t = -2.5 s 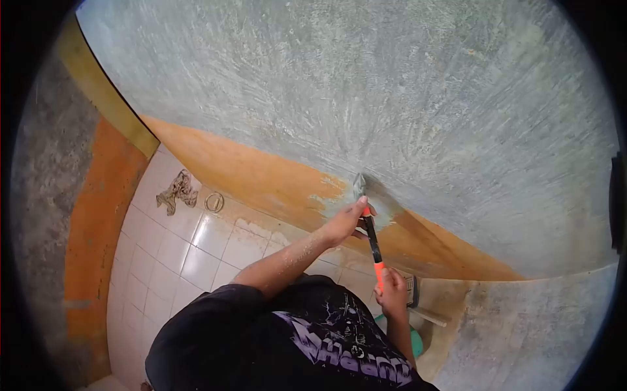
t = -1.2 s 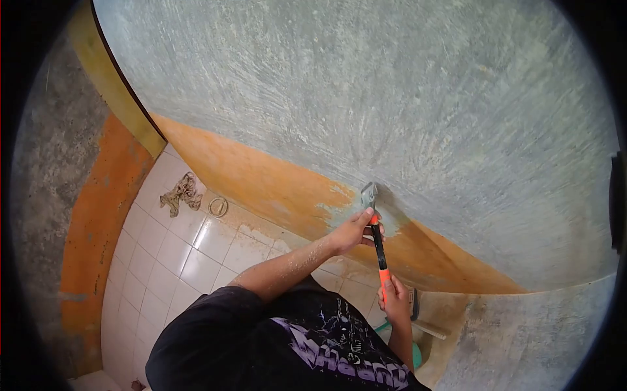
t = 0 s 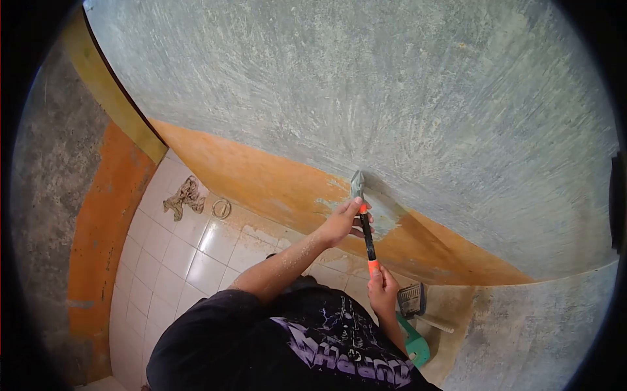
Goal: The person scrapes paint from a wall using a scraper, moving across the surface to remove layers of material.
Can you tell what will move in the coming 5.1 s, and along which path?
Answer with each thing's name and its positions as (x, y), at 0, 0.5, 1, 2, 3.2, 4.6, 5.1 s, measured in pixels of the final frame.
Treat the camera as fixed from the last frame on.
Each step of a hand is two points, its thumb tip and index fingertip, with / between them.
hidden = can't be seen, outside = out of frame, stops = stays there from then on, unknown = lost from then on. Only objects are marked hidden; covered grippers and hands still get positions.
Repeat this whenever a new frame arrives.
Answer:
orange and black paint scraper: (368, 236) (366, 231) (359, 229) (359, 230) (353, 227) stops
left hand: (358, 197)/(368, 209) (353, 194)/(365, 204) (346, 191)/(358, 201) (346, 190)/(357, 201) (337, 189)/(351, 200) stops
right hand: (377, 271)/(373, 264) (377, 266)/(374, 261) (370, 264)/(369, 259) (371, 265)/(369, 260) (365, 262)/(364, 258) stops

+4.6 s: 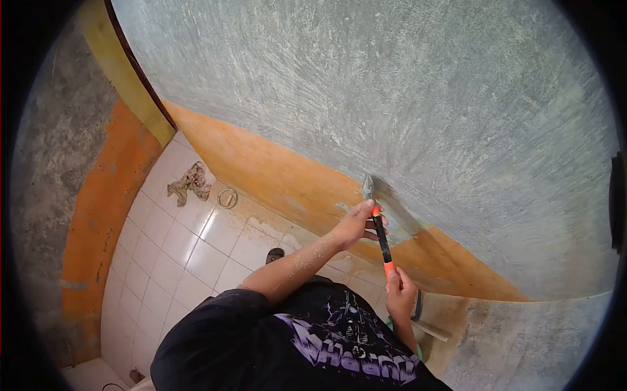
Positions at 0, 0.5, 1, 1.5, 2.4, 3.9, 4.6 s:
orange and black paint scraper: (382, 239) (382, 240) (374, 236) (377, 238) (368, 235) (360, 231) (368, 237)
left hand: (371, 199)/(382, 211) (368, 201)/(380, 212) (364, 197)/(376, 208) (365, 198)/(382, 211) (353, 190)/(370, 211) (345, 186)/(360, 213) (354, 191)/(369, 220)
right hand: (393, 272)/(392, 268) (390, 274)/(388, 269) (382, 269)/(379, 264) (383, 271)/(381, 263) (374, 269)/(374, 261) (368, 265)/(368, 258) (374, 271)/(375, 264)

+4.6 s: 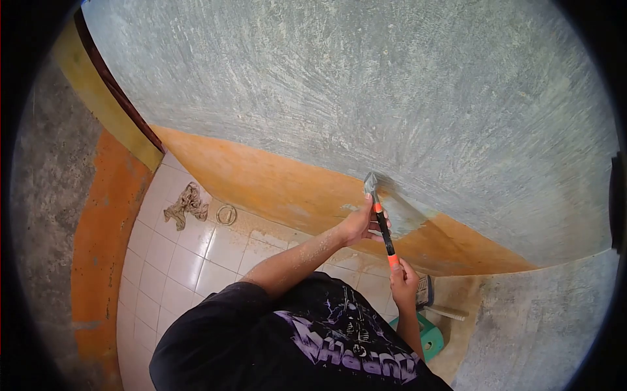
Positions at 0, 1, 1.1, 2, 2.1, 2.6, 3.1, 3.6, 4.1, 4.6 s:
orange and black paint scraper: (385, 234) (361, 221) (353, 216) (372, 227) (374, 227) (371, 226) (362, 224) (356, 221) (372, 237) (396, 276)
left hand: (366, 192)/(384, 218) (336, 184)/(359, 205) (326, 179)/(351, 198) (352, 187)/(370, 209) (352, 188)/(370, 210) (352, 187)/(368, 209) (342, 185)/(360, 207) (335, 183)/(354, 204) (357, 200)/(371, 220) (388, 243)/(398, 259)
right hand: (395, 265)/(393, 258) (375, 250)/(376, 243) (369, 245)/(370, 240) (384, 256)/(383, 252) (386, 257)/(386, 251) (383, 255)/(383, 251) (375, 254)/(374, 250) (370, 250)/(369, 248) (377, 273)/(378, 263) (397, 308)/(400, 299)

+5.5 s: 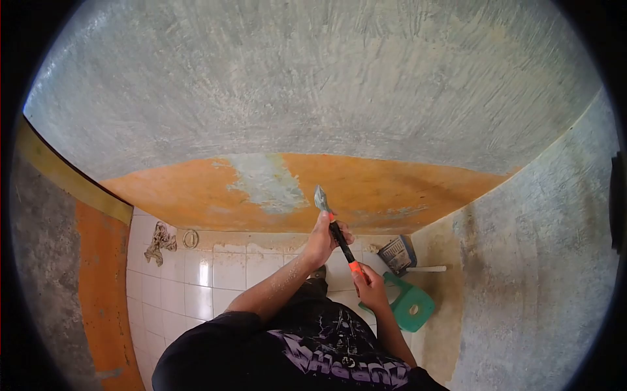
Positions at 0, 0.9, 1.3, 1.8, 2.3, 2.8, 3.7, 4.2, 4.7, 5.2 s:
orange and black paint scraper: (342, 241) (412, 202) (413, 196) (408, 194) (389, 193) (392, 200) (381, 196) (382, 194) (367, 192) (342, 188)
left hand: (320, 210)/(339, 218) (395, 169)/(406, 180) (399, 168)/(402, 172) (394, 166)/(395, 172) (377, 164)/(381, 170) (381, 168)/(384, 177) (369, 167)/(373, 177) (365, 167)/(371, 176) (347, 162)/(356, 172) (322, 162)/(333, 167)
right hand: (354, 274)/(354, 264) (425, 225)/(419, 233) (427, 216)/(425, 217) (423, 213)/(421, 215) (405, 215)/(404, 218) (405, 223)/(403, 228) (399, 220)/(397, 225) (399, 217)/(397, 222) (385, 216)/(385, 221) (365, 210)/(368, 213)

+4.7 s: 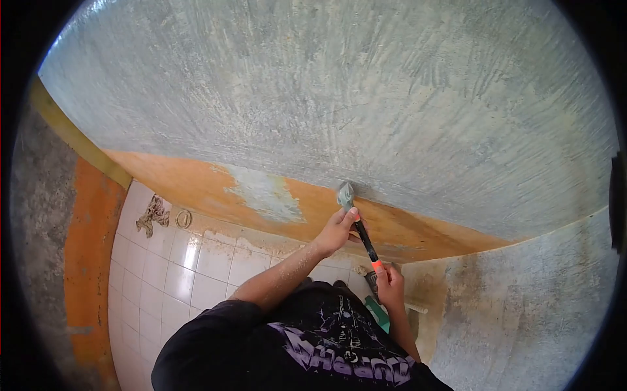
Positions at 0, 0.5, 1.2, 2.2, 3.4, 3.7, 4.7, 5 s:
orange and black paint scraper: (365, 240) (341, 231) (346, 236) (343, 237) (338, 235) (344, 245) (271, 245) (258, 246)
left hand: (353, 207)/(360, 218) (325, 200)/(336, 207) (330, 203)/(341, 211) (329, 204)/(337, 216) (323, 201)/(335, 210) (327, 211)/(338, 219) (258, 207)/(274, 217) (256, 206)/(269, 220)
right hand: (378, 268)/(377, 270) (358, 260)/(362, 262) (359, 264)/(360, 267) (356, 264)/(357, 266) (354, 265)/(352, 267) (361, 272)/(356, 273) (278, 277)/(278, 274) (257, 274)/(255, 271)

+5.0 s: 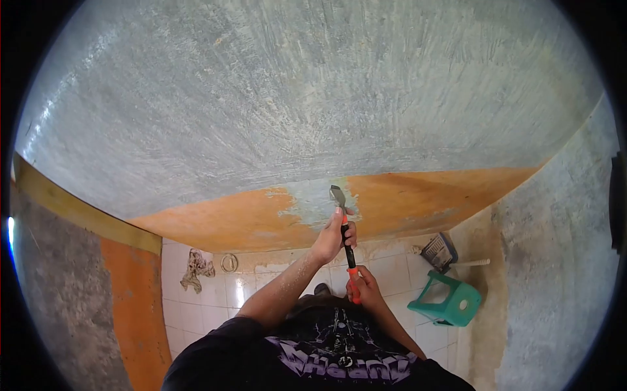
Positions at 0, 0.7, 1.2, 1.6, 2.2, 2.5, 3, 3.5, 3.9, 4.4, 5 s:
orange and black paint scraper: (348, 246) (331, 241) (316, 235) (314, 228) (312, 228) (315, 228) (323, 226) (323, 227) (325, 227) (333, 226) (332, 229)
left hand: (337, 208)/(352, 217) (337, 201)/(343, 211) (329, 200)/(336, 210) (330, 193)/(336, 203) (328, 193)/(335, 203) (332, 192)/(337, 203) (343, 191)/(347, 201) (344, 190)/(347, 201) (345, 191)/(348, 201) (355, 189)/(358, 199) (353, 190)/(357, 200)
right hand: (353, 274)/(348, 273) (329, 266)/(321, 263) (309, 259)/(302, 254) (306, 250)/(297, 246) (305, 249)/(295, 246) (306, 248)/(297, 245) (316, 246)/(304, 243) (316, 247)/(305, 244) (319, 247)/(307, 243) (325, 245)/(314, 241) (327, 248)/(315, 243)

